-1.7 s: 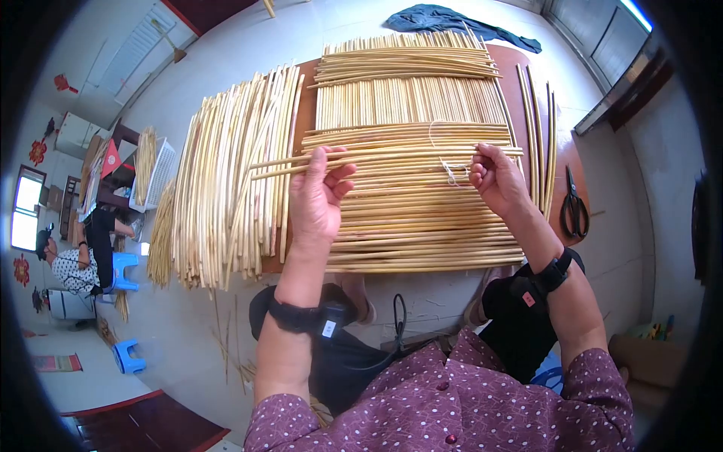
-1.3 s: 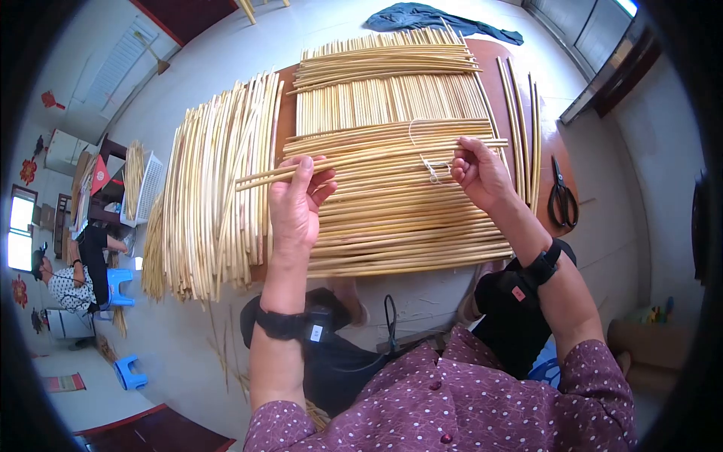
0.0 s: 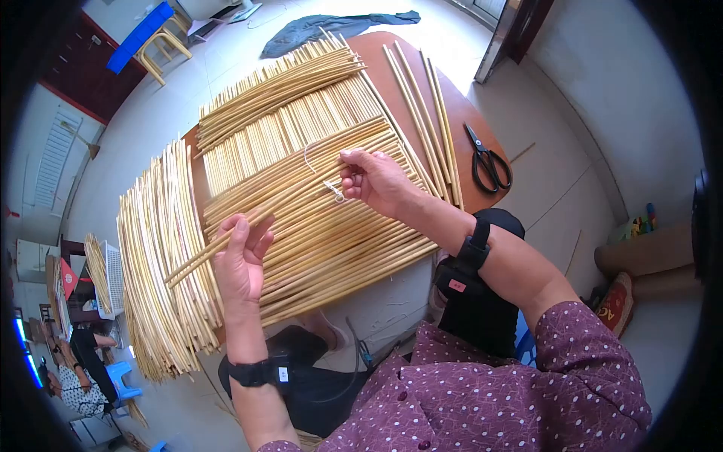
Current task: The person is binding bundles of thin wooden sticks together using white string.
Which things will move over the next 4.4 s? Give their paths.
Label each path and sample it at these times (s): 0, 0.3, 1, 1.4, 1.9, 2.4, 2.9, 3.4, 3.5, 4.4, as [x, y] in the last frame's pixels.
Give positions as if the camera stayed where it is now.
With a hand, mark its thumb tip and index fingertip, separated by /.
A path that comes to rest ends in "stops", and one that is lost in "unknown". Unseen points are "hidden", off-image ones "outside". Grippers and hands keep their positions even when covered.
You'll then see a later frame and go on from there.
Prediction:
pair of thin wooden sticks: [282, 201] [284, 199] [280, 206] [282, 205] [281, 207] [282, 208] [281, 210] [282, 209] [282, 208] [266, 212]
left hand: [243, 223]/[241, 215] [241, 222]/[242, 213] [248, 216]/[258, 215] [254, 220]/[255, 214] [254, 225]/[252, 216] [250, 223]/[254, 217] [254, 223]/[262, 219] [255, 224]/[257, 217] [255, 223]/[257, 217] [232, 224]/[242, 224]

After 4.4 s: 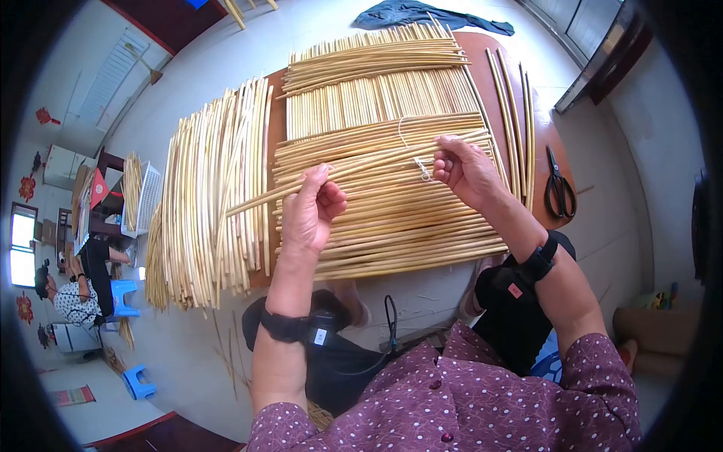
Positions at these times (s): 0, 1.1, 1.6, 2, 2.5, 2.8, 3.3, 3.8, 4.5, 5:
pair of thin wooden sticks: [358, 166] [371, 155] [380, 168] [390, 176] [380, 177] [376, 180] [371, 181] [375, 183] stops
left hand: [320, 167]/[328, 171] [362, 173]/[351, 173] [387, 179]/[394, 156] [411, 179]/[417, 154] [399, 177]/[404, 154] [400, 180]/[408, 159] [397, 178]/[401, 158] [406, 181]/[409, 159] [399, 182]/[397, 161] [408, 181]/[408, 162]
right hand: [445, 138]/[438, 143] [449, 134]/[444, 139] [438, 143]/[430, 149] [430, 151]/[424, 160] [463, 129]/[452, 144] [455, 142]/[450, 151] [451, 133]/[447, 145] [431, 149]/[425, 158] [427, 154]/[425, 162] [428, 156]/[423, 166]

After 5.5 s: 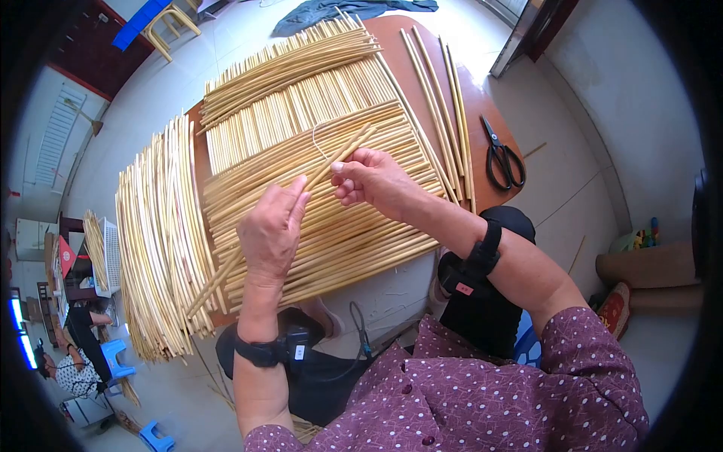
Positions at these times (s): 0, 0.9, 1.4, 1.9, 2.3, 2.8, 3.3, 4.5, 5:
pair of thin wooden sticks: [282, 209] [296, 227] [298, 230] [291, 219] [288, 218] [279, 184] [263, 193] [282, 174] [277, 175]
left hand: [306, 197]/[301, 179] [309, 200]/[317, 215] [309, 207]/[314, 219] [319, 205]/[315, 190] [315, 208]/[311, 190] [347, 226]/[339, 200] [214, 208]/[228, 201] [236, 190]/[246, 183] [240, 188]/[245, 180]
right hand: [336, 164]/[334, 173] [329, 180]/[330, 186] [330, 180]/[331, 192] [339, 169]/[333, 183] [334, 172]/[330, 185] [358, 143]/[354, 151] [358, 142]/[356, 148] [361, 130]/[359, 137] [359, 131]/[357, 137]

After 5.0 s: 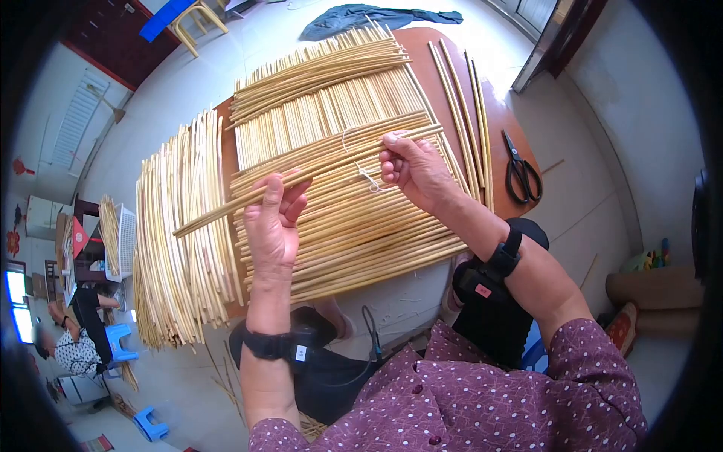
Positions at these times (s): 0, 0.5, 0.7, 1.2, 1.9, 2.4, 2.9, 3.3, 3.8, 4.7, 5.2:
pair of thin wooden sticks: [311, 173] [317, 168] [316, 173] [329, 167] [331, 117] [336, 120] [339, 117] [339, 115] [337, 116] stops
left hand: [274, 182]/[279, 175] [318, 190]/[319, 194] [337, 188]/[328, 176] [357, 166]/[359, 148] [350, 115]/[351, 106] [351, 122]/[353, 111] [358, 119]/[360, 108] [355, 118]/[357, 108] [355, 119]/[358, 108] [354, 118]/[355, 112] [354, 119]/[355, 114]
right hand: [390, 138]/[388, 143] [393, 138]/[390, 145] [388, 141]/[385, 149] [390, 140]/[386, 148] [396, 160]/[394, 156] [406, 140]/[401, 119] [406, 140]/[401, 118] [406, 139]/[400, 117] [406, 137]/[401, 115] [403, 124]/[395, 106] unknown

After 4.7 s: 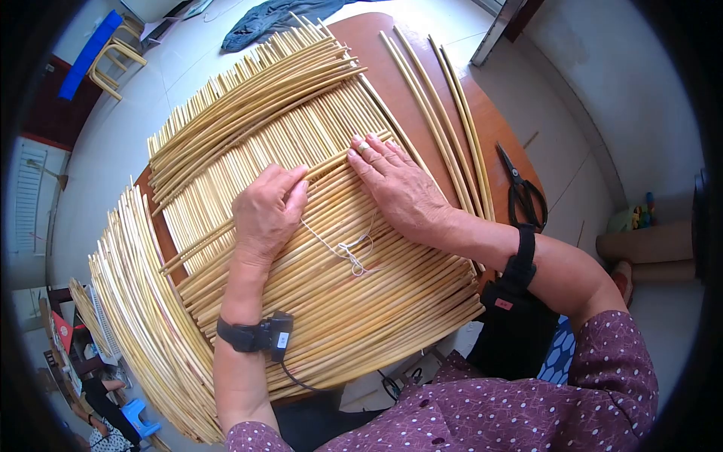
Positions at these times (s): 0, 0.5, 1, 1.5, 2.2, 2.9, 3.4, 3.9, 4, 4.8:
pair of thin wooden sticks: [277, 190] [278, 190] [273, 185] [244, 277] [266, 315] [281, 310] [284, 306] [284, 308] [284, 309] [296, 315]
white string with needle: [342, 250] [342, 250] [342, 250] [328, 250] [325, 256] [331, 264] [325, 256] [325, 254] stops
left hand: [305, 183]/[304, 171] [305, 182]/[304, 172] [301, 178]/[299, 165] [268, 265]/[256, 242] [280, 303]/[266, 281] [296, 299]/[280, 279] [299, 299]/[283, 278] [301, 298]/[284, 280] [303, 298]/[286, 279] [317, 297]/[298, 279]

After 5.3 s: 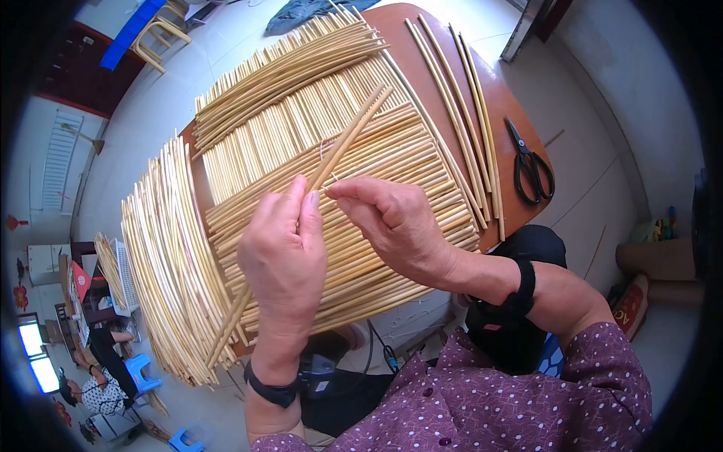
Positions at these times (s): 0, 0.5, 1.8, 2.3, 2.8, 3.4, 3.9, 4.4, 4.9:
pair of thin wooden sticks: [294, 215] [295, 222] [313, 213] [320, 213] [321, 220] [274, 197] [248, 138] [252, 134] [282, 131]
white string with needle: [334, 180] [337, 182] [359, 207] [361, 204] [362, 202] [345, 200] [334, 169] [342, 170] [342, 177]
left hand: [312, 197]/[301, 179] [319, 200]/[305, 181] [340, 202]/[327, 182] [344, 199]/[338, 180] [349, 205]/[345, 185] [303, 178]/[294, 161] [287, 116]/[284, 112] [292, 107]/[286, 113] [317, 121]/[314, 115]
right hand: [345, 203]/[338, 191] [347, 202]/[347, 193] [350, 167]/[350, 202] [359, 169]/[350, 190] [361, 170]/[359, 183] [367, 161]/[373, 157] [279, 104]/[299, 98] [281, 91]/[293, 89] outside/[329, 1]

